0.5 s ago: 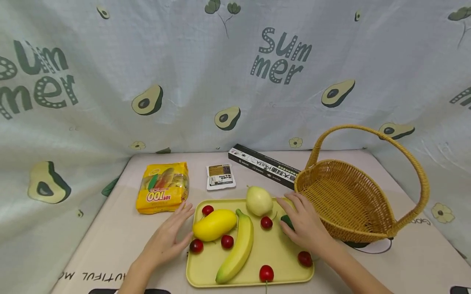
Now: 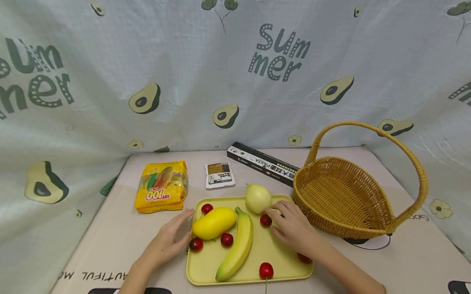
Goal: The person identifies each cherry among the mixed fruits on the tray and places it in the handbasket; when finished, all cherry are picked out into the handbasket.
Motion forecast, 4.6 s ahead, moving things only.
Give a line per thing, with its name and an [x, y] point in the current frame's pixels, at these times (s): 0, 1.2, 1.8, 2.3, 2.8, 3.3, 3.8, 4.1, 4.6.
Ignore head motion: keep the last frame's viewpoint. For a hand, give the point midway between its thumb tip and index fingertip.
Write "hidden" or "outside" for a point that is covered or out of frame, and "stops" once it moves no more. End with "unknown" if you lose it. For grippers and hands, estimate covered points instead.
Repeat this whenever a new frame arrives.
dark red cherry: [266, 220] [265, 223] [266, 223] [265, 222] [271, 213] [286, 196] [300, 185] [309, 181] [312, 189]
right hand: [266, 217] [259, 221] [259, 223] [259, 222] [265, 212] [280, 197] [293, 185] [302, 182] [307, 191]

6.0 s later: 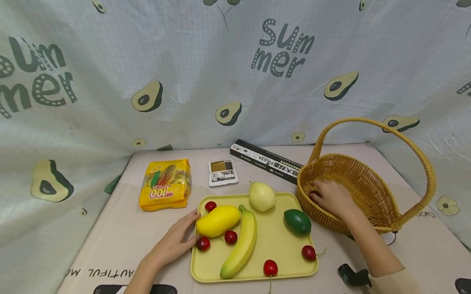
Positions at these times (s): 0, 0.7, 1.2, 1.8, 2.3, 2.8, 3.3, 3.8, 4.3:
right hand: [308, 190] [305, 185] [294, 194] [276, 229] [266, 257] [265, 268] [266, 276] stops

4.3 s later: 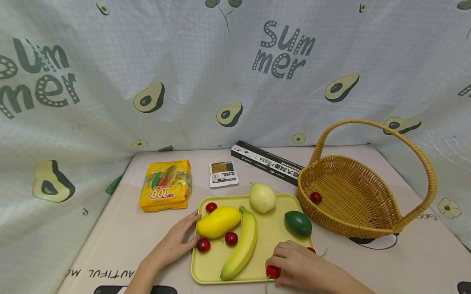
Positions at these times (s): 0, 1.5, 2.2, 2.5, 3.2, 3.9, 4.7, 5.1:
bright red cherry: [273, 271] [278, 251] [292, 224] [301, 210] [315, 189] [318, 193] hidden hidden
right hand: [266, 276] [271, 253] [285, 227] [295, 212] [310, 191] [311, 194] [318, 204] [321, 203]

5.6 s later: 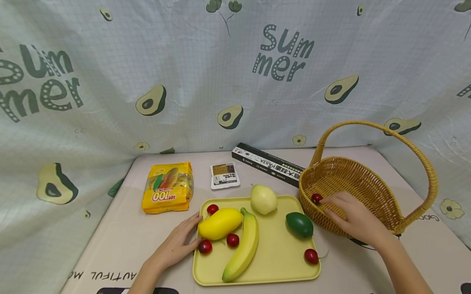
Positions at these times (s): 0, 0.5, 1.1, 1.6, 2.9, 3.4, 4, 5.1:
dark red cherry: [311, 256] [311, 256] [311, 256] [311, 256] [312, 260] [310, 257] [307, 253] [309, 212]
right hand: [320, 209] [308, 226] [299, 246] [300, 257] [306, 264] [303, 260] [299, 254] [301, 214]

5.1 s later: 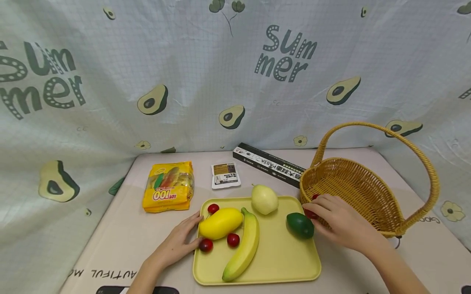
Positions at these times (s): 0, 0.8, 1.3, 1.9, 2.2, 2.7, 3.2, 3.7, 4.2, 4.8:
dark red cherry: [311, 212] [323, 193] [326, 193] [324, 192] [324, 194] stops
right hand: [302, 214] [317, 196] [320, 196] [319, 194] [320, 196] [319, 196] [320, 196] [320, 196] [319, 196] [316, 197]

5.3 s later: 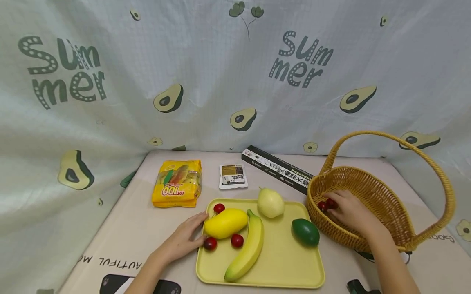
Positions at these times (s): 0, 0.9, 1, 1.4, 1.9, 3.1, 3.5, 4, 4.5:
right hand: [322, 204] [308, 197] [303, 197] [284, 200] [265, 209] [234, 238] [234, 241] [233, 244] [232, 248]

